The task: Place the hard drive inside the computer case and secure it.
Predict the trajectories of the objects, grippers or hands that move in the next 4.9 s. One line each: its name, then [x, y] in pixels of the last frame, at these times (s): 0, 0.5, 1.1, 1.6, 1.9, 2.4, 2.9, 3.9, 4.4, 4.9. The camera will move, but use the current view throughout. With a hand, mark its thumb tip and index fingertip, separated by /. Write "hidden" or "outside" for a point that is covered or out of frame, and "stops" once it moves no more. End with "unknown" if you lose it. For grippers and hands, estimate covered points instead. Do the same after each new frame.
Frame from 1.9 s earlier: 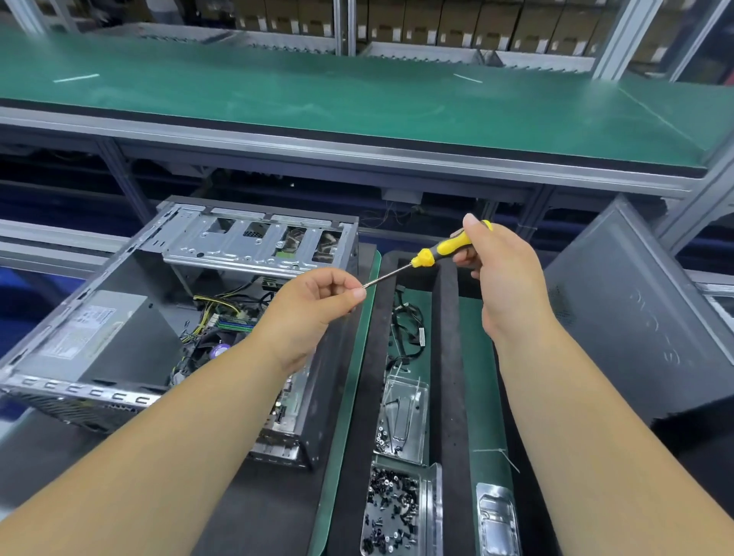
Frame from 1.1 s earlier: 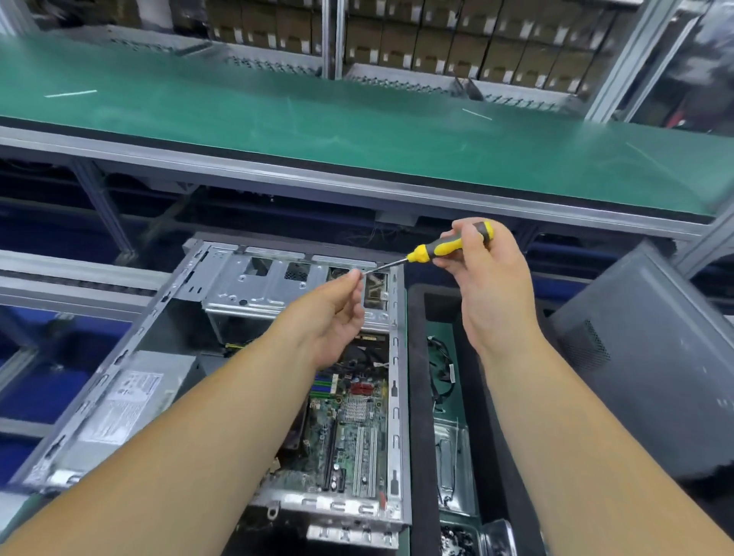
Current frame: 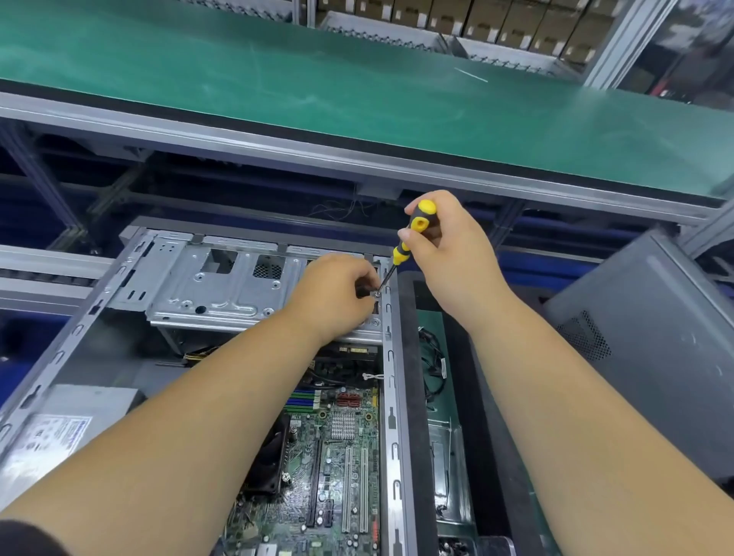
yellow and black screwdriver: [405, 248] [394, 242] [392, 239] [396, 243] [400, 227] [395, 232] [397, 237] stops
left hand: [367, 298]/[379, 286] [364, 296]/[376, 289] [378, 291]/[375, 290] [365, 279]/[379, 266] [404, 253]/[401, 234] [413, 250]/[393, 236] [414, 258]/[400, 242] [400, 252]/[399, 243] [397, 254]/[398, 242] [402, 258]/[393, 245]
right hand: [404, 227]/[408, 211] [391, 220]/[394, 201] [374, 226]/[391, 209] [380, 214]/[413, 220] [374, 215]/[416, 222] [398, 215]/[410, 202] [393, 216]/[394, 206] [392, 214]/[386, 192] [386, 205]/[400, 205] [379, 212]/[421, 214]

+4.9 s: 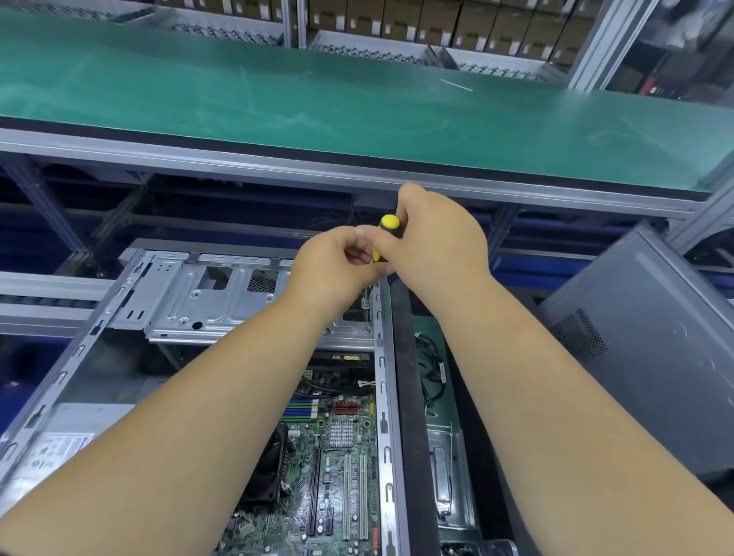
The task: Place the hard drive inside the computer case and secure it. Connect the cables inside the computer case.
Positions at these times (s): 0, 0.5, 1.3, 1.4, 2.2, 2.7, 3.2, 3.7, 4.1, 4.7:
yellow and black screwdriver: [380, 248] [378, 248] [380, 250] [380, 251] [427, 291] [542, 467] outside outside outside outside
left hand: [387, 266]/[379, 254] [392, 269]/[381, 255] [393, 263]/[389, 260] [392, 264]/[389, 261] [317, 280]/[325, 262] [454, 402]/[471, 396] [434, 480]/[450, 468] [414, 518]/[435, 497] [343, 455]/[367, 451] [200, 371]/[214, 367]
right hand: [362, 224]/[402, 223] [361, 232]/[386, 228] [376, 228]/[384, 218] [374, 227]/[384, 219] [451, 276]/[447, 286] [530, 483]/[530, 463] outside/[438, 555] [424, 550]/[435, 552] [452, 495]/[462, 515] [316, 396]/[300, 394]

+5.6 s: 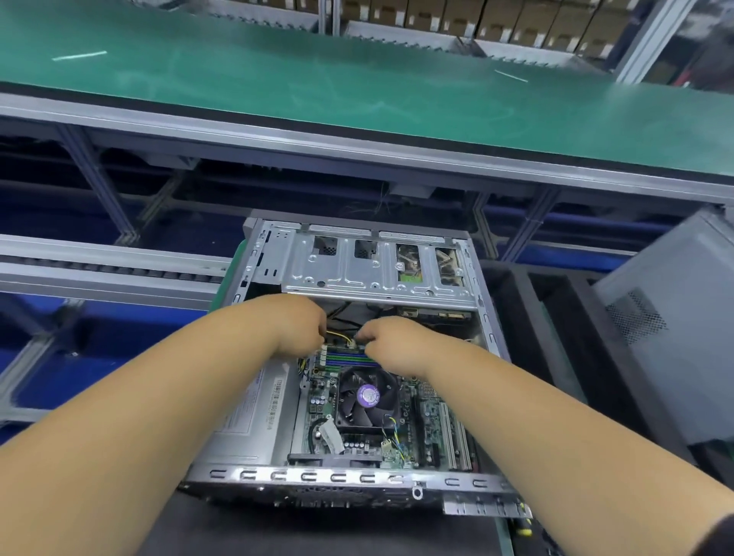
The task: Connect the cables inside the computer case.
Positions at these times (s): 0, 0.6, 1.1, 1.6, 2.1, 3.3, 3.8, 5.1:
black and yellow power cable bundle: [339, 334] [361, 328] [363, 328] [365, 325] [362, 321] [365, 324] [365, 325] [388, 328]
left hand: [320, 333]/[324, 332] [328, 332]/[327, 341] [340, 321]/[340, 331] [333, 328]/[332, 337] [331, 323]/[332, 328] [336, 322]/[335, 330] [340, 322]/[341, 328] [346, 334]/[356, 330]
right hand: [371, 342]/[360, 339] [374, 339]/[377, 335] [364, 335]/[385, 343] [380, 327]/[386, 326] [370, 326]/[371, 324] [370, 333]/[375, 332] [371, 332]/[375, 328] [418, 347]/[424, 344]

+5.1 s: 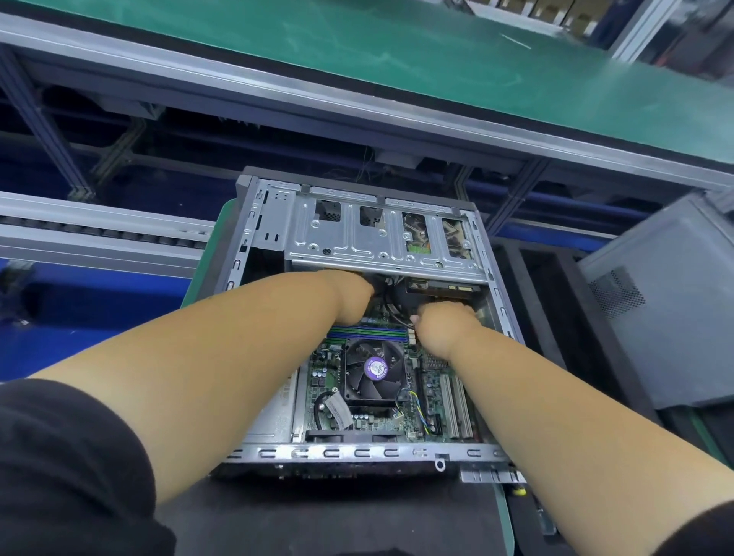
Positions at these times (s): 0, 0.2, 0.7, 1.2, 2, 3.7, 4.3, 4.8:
black and yellow power cable bundle: [390, 300] [395, 299] [365, 299] [365, 299] [359, 287] [362, 286] stops
left hand: [349, 306]/[357, 301] [358, 314]/[365, 296] [335, 319]/[326, 289] [322, 327]/[307, 316] [351, 316]/[329, 278] [325, 287]/[322, 296] [341, 281]/[334, 290] [348, 294]/[333, 291]
right hand: [420, 320]/[424, 317] [445, 332]/[425, 307] [457, 344]/[407, 331] [436, 337]/[412, 320] [376, 312]/[372, 290] [363, 318]/[365, 309] [387, 295]/[390, 302] [397, 309]/[377, 313]

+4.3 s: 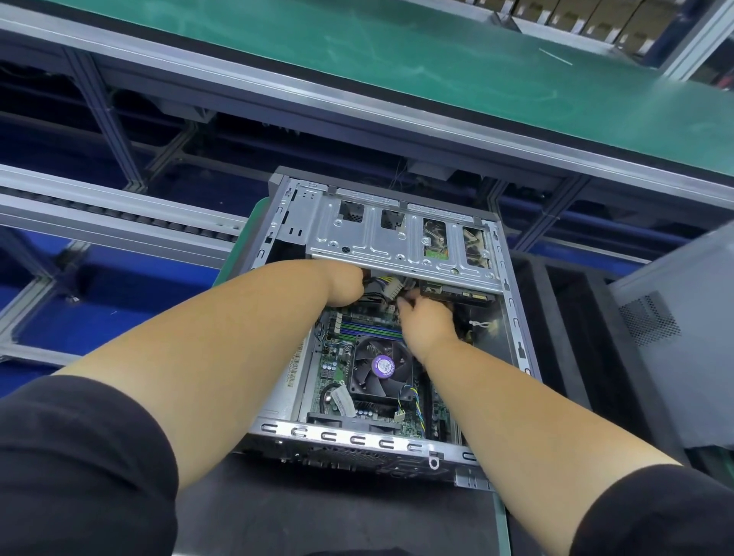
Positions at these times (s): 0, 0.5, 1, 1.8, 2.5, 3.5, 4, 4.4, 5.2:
black and yellow power cable bundle: [383, 288] [383, 290] [386, 292] [397, 295] [403, 299] stops
left hand: [358, 280]/[352, 289] [364, 293]/[350, 290] [361, 308]/[355, 301] [373, 324]/[382, 283] [366, 302]/[360, 308] [362, 300]/[359, 308] [365, 301]/[363, 309] [367, 312]/[406, 285] [360, 324]/[393, 293]
right hand: [402, 298]/[406, 306] [411, 313]/[391, 315] [406, 319]/[411, 324] [403, 306]/[417, 321] [414, 313]/[411, 298] [419, 306]/[425, 317] [416, 310]/[418, 309] [408, 315]/[421, 314] [413, 314]/[419, 308]

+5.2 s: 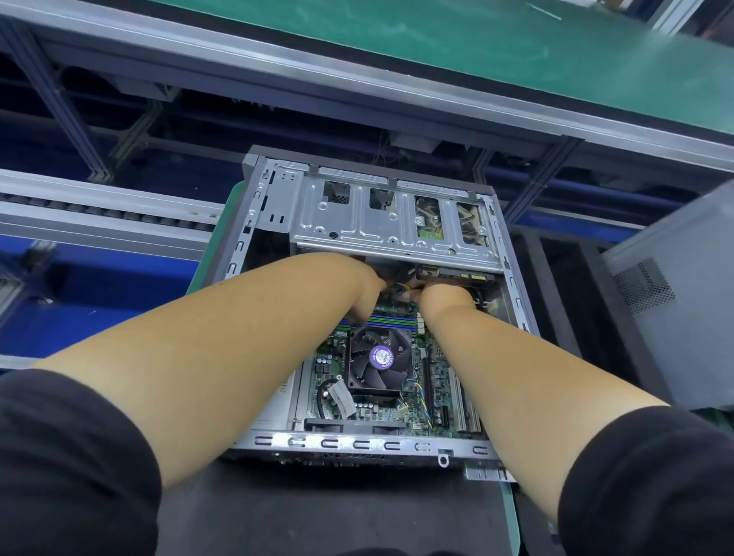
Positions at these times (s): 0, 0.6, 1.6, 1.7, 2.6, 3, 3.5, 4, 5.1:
black and yellow power cable bundle: [400, 283] [402, 281] [407, 284] [406, 283] [349, 279] stops
thin multicolored fan cable with connector: [421, 398] [421, 398] [421, 398] [421, 398] [411, 401] [406, 404] [444, 418] [447, 428] [436, 432]
left hand: [354, 313]/[386, 277] [353, 305]/[390, 277] [360, 297]/[396, 278] [359, 297]/[398, 277] [377, 331]/[396, 333] [380, 327]/[398, 327] [425, 332]/[426, 332] [431, 318]/[441, 321] [422, 322]/[426, 328]
right hand: [408, 297]/[413, 290] [413, 304]/[411, 292] [428, 319]/[423, 317] [427, 321]/[424, 323] [419, 376]/[397, 384] [392, 389]/[396, 381] [439, 399]/[449, 400] [431, 412]/[441, 413] [437, 428]/[441, 428]

